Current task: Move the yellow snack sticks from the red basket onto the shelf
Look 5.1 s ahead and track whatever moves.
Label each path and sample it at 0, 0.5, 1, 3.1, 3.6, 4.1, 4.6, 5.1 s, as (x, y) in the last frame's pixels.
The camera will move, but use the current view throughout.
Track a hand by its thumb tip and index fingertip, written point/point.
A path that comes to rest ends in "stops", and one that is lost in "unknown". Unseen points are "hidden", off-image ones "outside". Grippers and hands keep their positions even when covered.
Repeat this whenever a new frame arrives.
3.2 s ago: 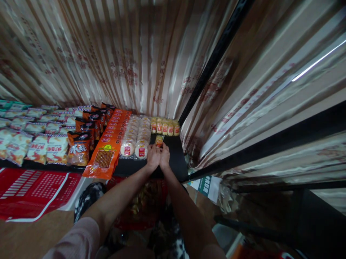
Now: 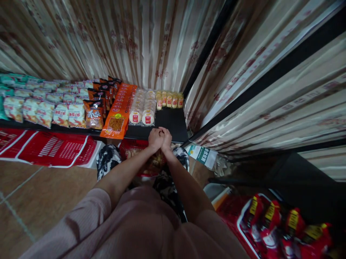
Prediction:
yellow snack stick packet: hidden hidden hidden (150, 153) (152, 150) (155, 145) (156, 142) (156, 142)
left hand: (160, 133)/(162, 132) (153, 149)/(156, 148) (143, 167)/(140, 167) (144, 150)/(146, 147) (146, 148)/(149, 146) (150, 147)/(150, 145) (152, 146)/(152, 144) (151, 144)/(152, 140)
right hand: (162, 133)/(158, 128) (155, 148)/(152, 144) (147, 169)/(147, 170) (151, 157)/(151, 150) (154, 153)/(153, 145) (158, 149)/(159, 139) (162, 145)/(161, 137) (162, 144)/(159, 136)

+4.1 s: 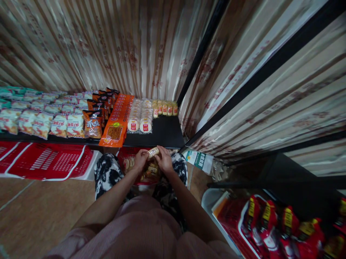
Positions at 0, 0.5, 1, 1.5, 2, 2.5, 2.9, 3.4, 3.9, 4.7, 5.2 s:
yellow snack stick packet: (154, 152) (155, 149) (154, 149) (155, 147) (157, 143) (161, 139) (163, 134) (165, 130) (165, 126) (164, 114) (163, 113)
left hand: (148, 154)/(148, 152) (150, 153)/(150, 151) (149, 150)/(151, 147) (150, 145)/(153, 144) (149, 139)/(153, 143) (160, 137)/(159, 139) (163, 133)/(162, 133) (164, 130)/(164, 129) (163, 127)/(165, 123) (164, 118)/(161, 114) (162, 118)/(159, 114)
right hand: (157, 155)/(157, 146) (160, 152)/(159, 144) (160, 151)/(157, 143) (160, 150)/(159, 144) (160, 147)/(160, 144) (164, 143)/(163, 140) (163, 139)/(166, 136) (165, 135)/(167, 130) (164, 128)/(167, 125) (165, 119)/(168, 114) (163, 117)/(166, 113)

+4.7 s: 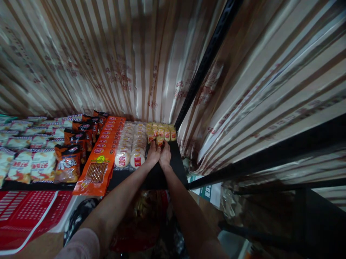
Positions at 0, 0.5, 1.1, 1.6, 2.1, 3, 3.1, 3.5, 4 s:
left hand: (159, 147)/(155, 141) (157, 147)/(153, 140) (156, 147)/(153, 141) (156, 148)/(154, 142) (158, 147)/(158, 141) (156, 157)/(158, 154) (156, 158)/(158, 156) (153, 170)/(155, 168) (148, 188)/(152, 185)
right hand: (160, 148)/(164, 141) (158, 145)/(162, 139) (157, 143)/(159, 140) (158, 145)/(157, 139) (158, 147)/(157, 139) (157, 157)/(155, 150) (157, 159)/(154, 152) (155, 169)/(151, 164) (149, 185)/(145, 179)

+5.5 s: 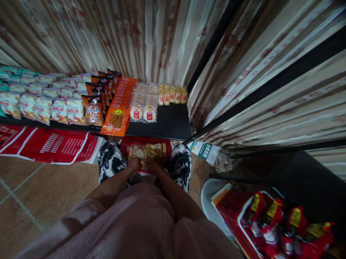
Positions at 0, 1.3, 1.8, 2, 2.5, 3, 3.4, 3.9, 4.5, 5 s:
yellow snack stick packet: (143, 164) (145, 158) (148, 154) (148, 154) (151, 153) (155, 146) (161, 139) (166, 131) (170, 123) (173, 118)
left hand: (141, 165)/(140, 163) (144, 154)/(144, 157) (146, 152)/(146, 155) (146, 153)/(145, 155) (152, 148)/(149, 151) (154, 138)/(154, 143) (162, 139)/(160, 138) (164, 131)/(165, 130) (168, 124)/(169, 122) (168, 122)/(170, 118)
right hand: (147, 166)/(143, 166) (150, 157)/(149, 153) (151, 158)/(151, 150) (151, 159)/(148, 149) (151, 157)/(151, 149) (155, 152)/(155, 146) (161, 144)/(162, 140) (165, 137)/(167, 134) (169, 129)/(172, 125) (172, 124)/(174, 121)

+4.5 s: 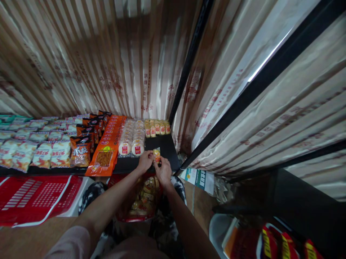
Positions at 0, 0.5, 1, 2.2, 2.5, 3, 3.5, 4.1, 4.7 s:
yellow snack stick packet: (157, 155) (158, 150) (161, 146) (161, 134) (159, 134) stops
left hand: (154, 156)/(155, 154) (154, 154)/(156, 150) (157, 150)/(159, 144) (160, 139)/(160, 135) (158, 139)/(158, 135) (158, 139)/(158, 135) (158, 138)/(160, 134) (158, 138)/(160, 134) (158, 144)/(160, 140)
right hand: (156, 161)/(159, 157) (158, 156)/(161, 152) (161, 150)/(162, 145) (161, 139)/(164, 132) (160, 139)/(162, 131) (160, 139)/(160, 132) (160, 139)/(159, 132) (160, 139)/(159, 133) (159, 144)/(157, 140)

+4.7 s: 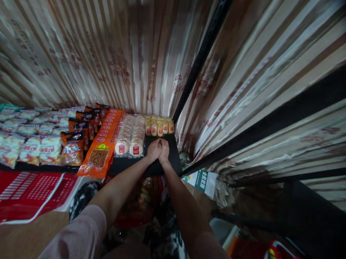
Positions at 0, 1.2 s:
left hand: (159, 144)/(162, 139) (150, 168)/(152, 163)
right hand: (160, 144)/(158, 140) (152, 167)/(148, 162)

